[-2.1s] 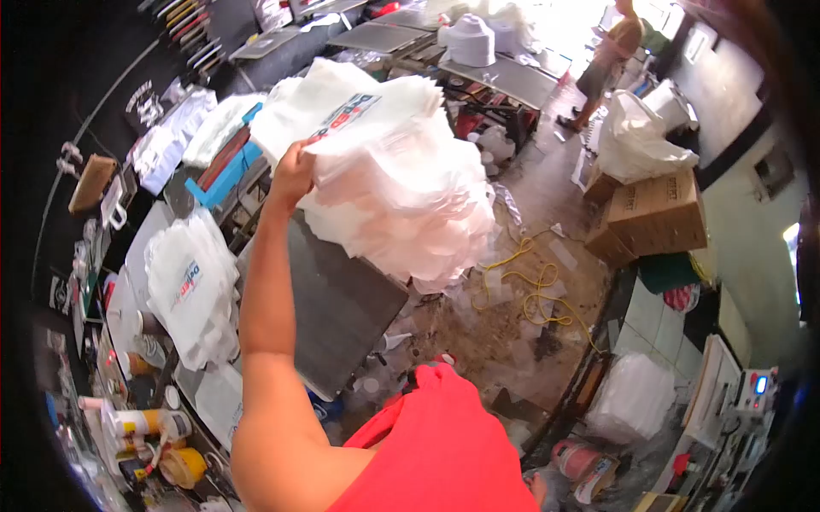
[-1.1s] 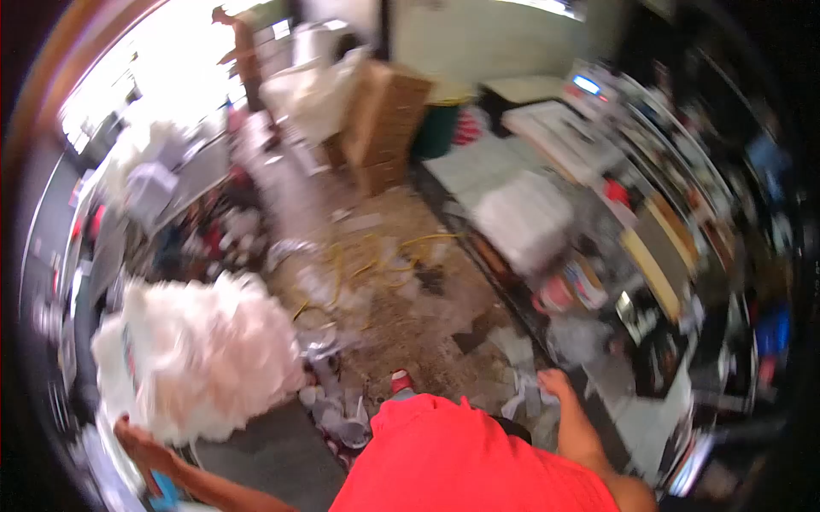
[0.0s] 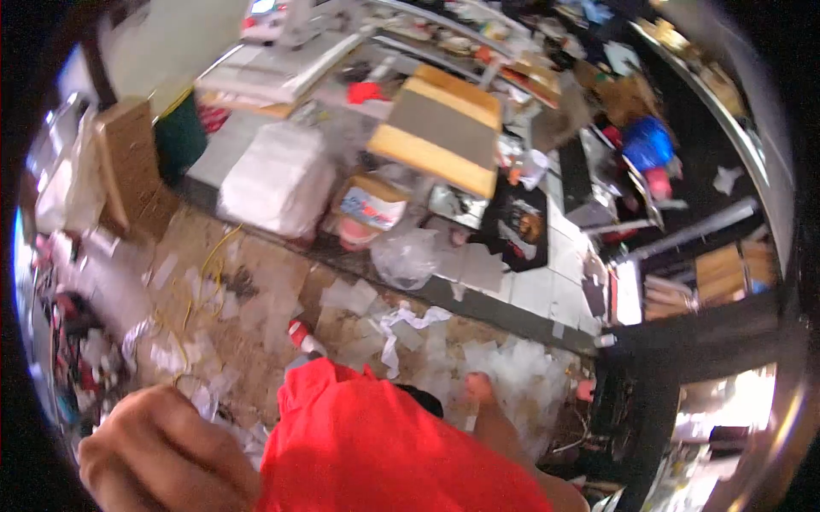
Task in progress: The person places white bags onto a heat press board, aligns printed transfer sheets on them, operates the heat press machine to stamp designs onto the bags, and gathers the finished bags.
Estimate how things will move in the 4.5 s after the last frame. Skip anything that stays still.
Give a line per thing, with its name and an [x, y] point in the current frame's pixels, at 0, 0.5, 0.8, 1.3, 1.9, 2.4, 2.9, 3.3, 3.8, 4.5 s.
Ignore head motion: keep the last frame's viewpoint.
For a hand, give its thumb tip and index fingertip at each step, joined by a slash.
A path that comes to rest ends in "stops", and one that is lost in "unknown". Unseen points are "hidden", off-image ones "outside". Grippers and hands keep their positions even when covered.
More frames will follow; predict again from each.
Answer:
white tote bag: hidden hidden hidden [271, 191] [248, 171] [316, 218] [461, 109] [483, 74] [441, 132] [442, 131]
right hand: [464, 377]/[463, 382] [366, 249]/[366, 256] [307, 191]/[315, 196] [303, 174]/[310, 177] [263, 162]/[264, 159] [374, 173]/[374, 160] [536, 101]/[539, 94] [549, 91]/[553, 85] [480, 135]/[484, 127] [456, 127]/[457, 114]

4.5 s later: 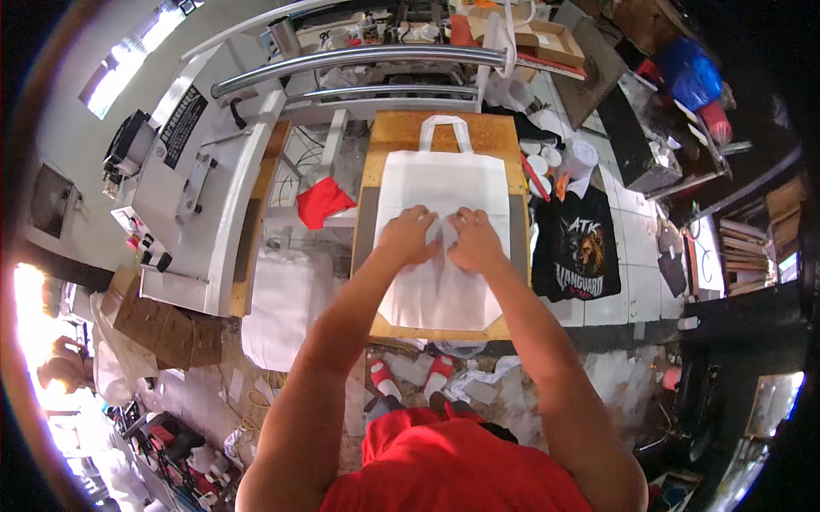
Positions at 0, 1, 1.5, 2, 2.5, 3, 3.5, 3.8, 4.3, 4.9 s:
DepED logo transfer sheet: hidden hidden hidden hidden hidden hidden hidden [445, 305] [443, 229] [443, 230]
left hand: [435, 246]/[433, 212] [374, 288]/[364, 291] [377, 289]/[371, 293] [360, 290]/[360, 294] [337, 416]/[341, 419] [329, 403]/[335, 406] [379, 384]/[376, 367] [392, 302]/[389, 285] [395, 212]/[385, 197] [429, 234]/[431, 219]
right hand: [457, 242]/[453, 214] [517, 295]/[524, 299] [510, 294]/[515, 295] [528, 297]/[530, 298] [418, 321]/[422, 313] [423, 313]/[427, 305] [415, 369]/[410, 366] [501, 282]/[498, 276] [497, 214]/[505, 205] [463, 238]/[463, 222]

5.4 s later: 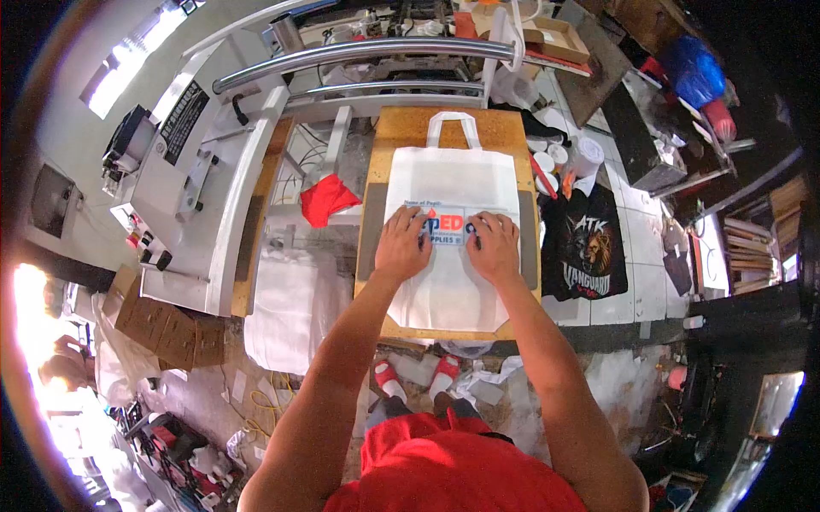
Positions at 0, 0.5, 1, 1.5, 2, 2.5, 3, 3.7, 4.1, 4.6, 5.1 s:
white heat press head with control panel: [186, 189] [186, 189] [186, 189] [186, 189] [170, 183] [238, 177] [375, 184] [459, 191] [462, 181] [461, 177] [454, 184]
left hand: [426, 232]/[426, 212] [388, 265]/[380, 237] [341, 404]/[332, 384] [164, 273]/[148, 256] [165, 268]/[163, 257] [250, 263]/[242, 261] [423, 278]/[401, 293] [330, 415]/[332, 412] [285, 379]/[288, 377] [275, 378]/[274, 374] [292, 428]/[294, 429]
right hand: [475, 233]/[475, 217] [494, 251]/[498, 230] [506, 268]/[510, 256] [509, 294]/[521, 281] [504, 300]/[517, 289] [507, 302]/[521, 291] [541, 291]/[556, 280] [405, 311]/[424, 292] [411, 282]/[437, 292] [428, 270]/[448, 281] [411, 273]/[440, 273]

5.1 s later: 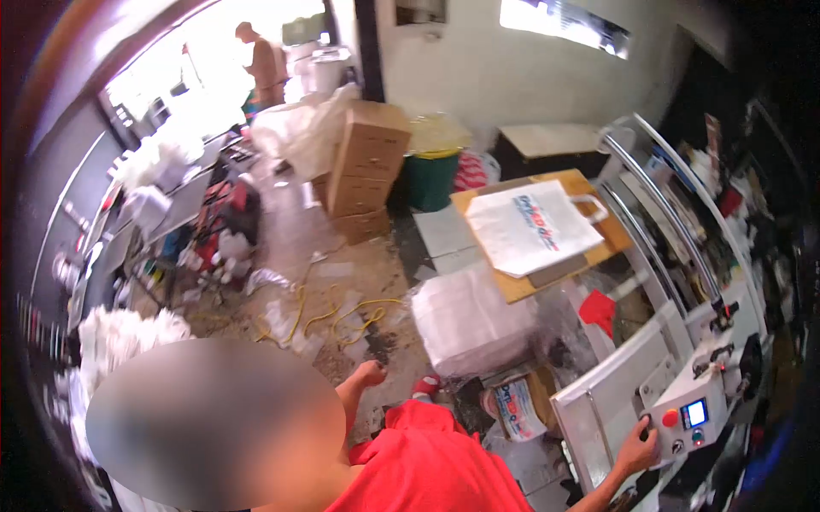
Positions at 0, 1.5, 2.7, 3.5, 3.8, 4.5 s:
left hand: [385, 368]/[380, 368] [280, 420]/[283, 424] [366, 199]/[341, 196] [449, 232]/[424, 232] [333, 333]/[321, 334] [286, 361]/[273, 364]
right hand: [646, 415]/[648, 428] [483, 381]/[486, 378] [482, 340]/[486, 341] [484, 354]/[494, 362] [484, 329]/[493, 346] [497, 332]/[499, 338]

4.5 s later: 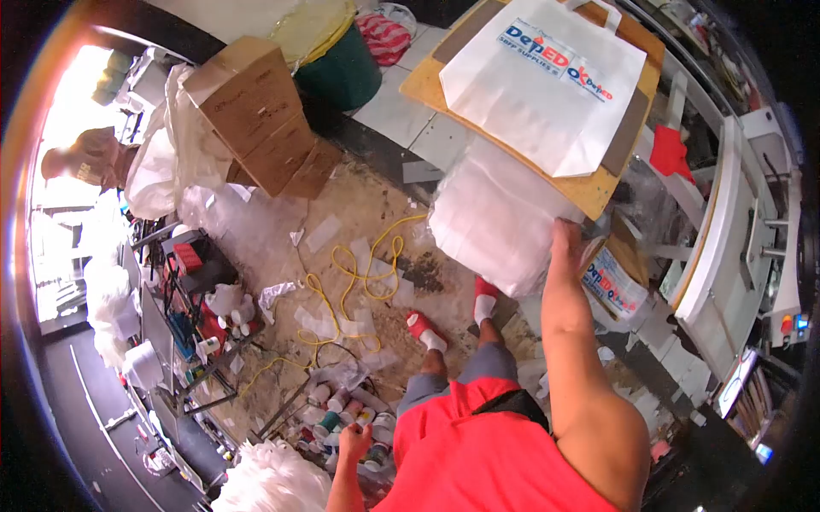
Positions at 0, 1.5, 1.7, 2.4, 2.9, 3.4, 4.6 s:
white tote bag: [500, 218] [494, 209] [468, 226] [294, 356] [351, 340] [360, 308] [567, 56]
left hand: [370, 423]/[362, 432] [350, 411]/[348, 415] [346, 406]/[345, 409] [231, 379]/[241, 362] [240, 343]/[234, 317] [234, 337]/[213, 293] outside
right hand: [553, 215]/[557, 219] [546, 210]/[553, 210] [493, 227]/[494, 216] [291, 366]/[281, 327] [406, 327]/[405, 282] [479, 297]/[481, 252] [640, 87]/[651, 75]

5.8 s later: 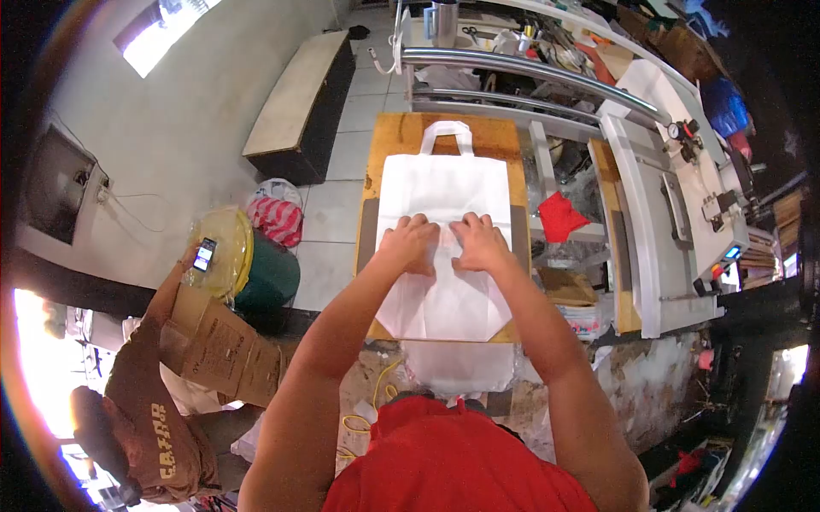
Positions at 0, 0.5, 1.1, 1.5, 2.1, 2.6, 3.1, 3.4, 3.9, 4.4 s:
DepED logo transfer sheet: hidden hidden hidden [580, 319] [580, 319] [571, 319] [591, 331] [575, 286] [443, 240] [448, 242]
left hand: [428, 269]/[434, 226] [411, 280]/[420, 221] [445, 281]/[452, 228] [445, 286]/[463, 222] [456, 283]/[486, 222] [457, 280]/[483, 223] [450, 281]/[480, 221] [453, 263]/[461, 216] [369, 238]/[369, 227] [338, 288]/[332, 277]
right hand: [459, 259]/[456, 222] [484, 274]/[477, 225] [478, 271]/[482, 232] [549, 314]/[560, 301] [585, 330]/[591, 328] [589, 327]/[591, 326] [607, 339]/[608, 334] [624, 299]/[624, 296] [493, 225]/[499, 219] [630, 281]/[637, 277]

